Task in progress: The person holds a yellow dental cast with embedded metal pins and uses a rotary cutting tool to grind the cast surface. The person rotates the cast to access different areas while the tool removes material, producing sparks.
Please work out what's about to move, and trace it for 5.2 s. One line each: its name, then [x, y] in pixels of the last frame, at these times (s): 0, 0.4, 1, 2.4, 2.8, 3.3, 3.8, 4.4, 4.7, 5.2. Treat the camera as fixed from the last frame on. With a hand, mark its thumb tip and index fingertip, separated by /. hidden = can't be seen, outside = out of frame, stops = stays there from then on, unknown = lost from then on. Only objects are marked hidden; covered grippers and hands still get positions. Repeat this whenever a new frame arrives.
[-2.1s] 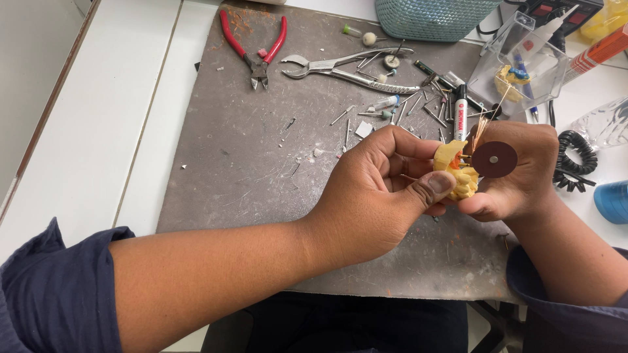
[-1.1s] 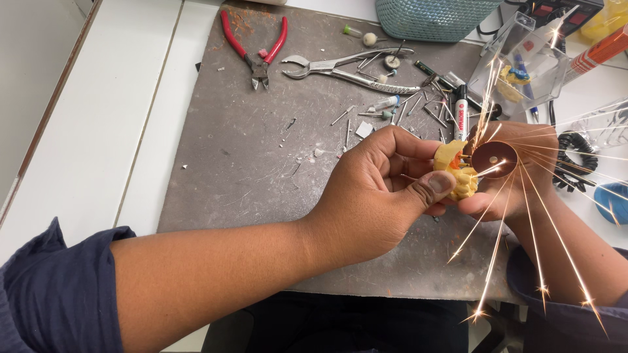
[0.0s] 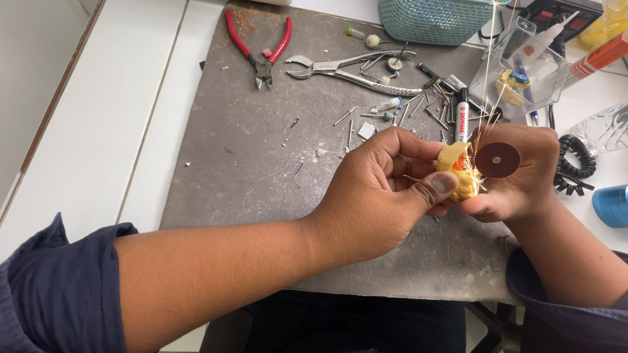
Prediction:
rotary tool with brown cutting disc: [496, 160] [496, 160] [500, 159] [496, 159] [496, 159] [497, 158] [497, 157] [509, 152] [516, 153] [519, 155]
left hand: [449, 181]/[443, 160] [451, 180]/[444, 159] [450, 180]/[443, 157] [449, 180]/[442, 157] [449, 180]/[442, 157] [450, 180]/[442, 158] [449, 180]/[443, 157] [450, 177]/[442, 146] [449, 179]/[437, 146] [442, 197]/[422, 166]
right hand: [465, 209]/[478, 166] [464, 208]/[476, 166] [465, 206]/[482, 168] [467, 210]/[478, 169] [462, 209]/[480, 167] [464, 209]/[479, 164] [463, 208]/[480, 164] [463, 196]/[485, 164] [462, 191]/[493, 171] [461, 186]/[493, 171]

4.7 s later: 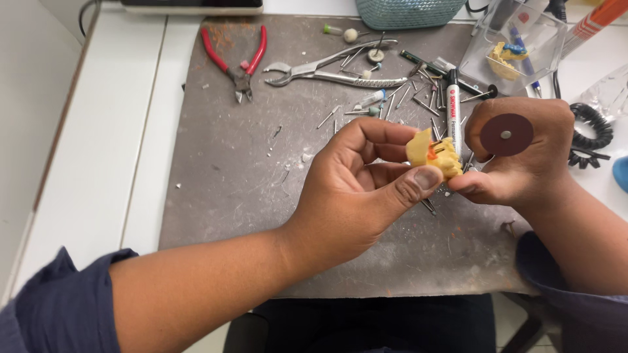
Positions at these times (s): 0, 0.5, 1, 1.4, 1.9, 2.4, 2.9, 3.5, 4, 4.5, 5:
yellow dental cast with metal pins: [435, 155] [438, 162] [444, 166] [441, 163] [438, 169] [439, 168] [436, 159] [439, 161] [436, 161] [438, 165] [441, 166]
rotary tool with brown cutting disc: [506, 135] [510, 137] [520, 138] [503, 151] [483, 162] [479, 157] [477, 143] [477, 155] [484, 152] stops
left hand: [428, 173]/[416, 139] [423, 193]/[401, 161] [431, 204]/[403, 178] [424, 187]/[412, 156] [424, 181]/[429, 146] [425, 179]/[431, 146] [418, 165]/[426, 130] [422, 167]/[430, 137] [419, 168]/[432, 130] [420, 170]/[436, 135] [423, 171]/[437, 137]
right hand: [451, 182]/[487, 156] [449, 177]/[488, 156] [463, 180]/[492, 160] [455, 192]/[480, 162] [443, 213]/[471, 168] [446, 216]/[469, 169] [440, 197]/[468, 163] [443, 206]/[472, 168] [444, 207]/[474, 165] [445, 213]/[476, 165] [448, 213]/[478, 164]

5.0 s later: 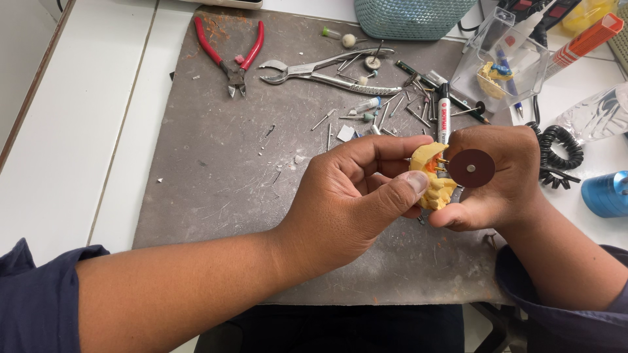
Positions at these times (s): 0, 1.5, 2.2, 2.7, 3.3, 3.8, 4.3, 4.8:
rotary tool with brown cutting disc: [471, 169] [474, 168] [476, 166] [486, 162] [480, 169] stops
left hand: [416, 180]/[430, 148] [419, 182]/[430, 150] [420, 181]/[429, 149] [420, 178]/[429, 148] [424, 184]/[434, 153] stops

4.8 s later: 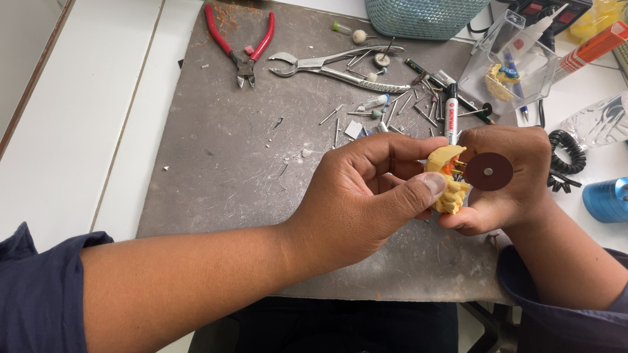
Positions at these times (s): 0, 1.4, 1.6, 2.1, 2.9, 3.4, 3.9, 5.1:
right hand: [445, 223]/[477, 176] [444, 225]/[463, 175] [442, 225]/[464, 174] [443, 225]/[466, 174] [442, 222]/[474, 178] [443, 224]/[466, 173] [444, 225]/[466, 172] [446, 223]/[472, 173]

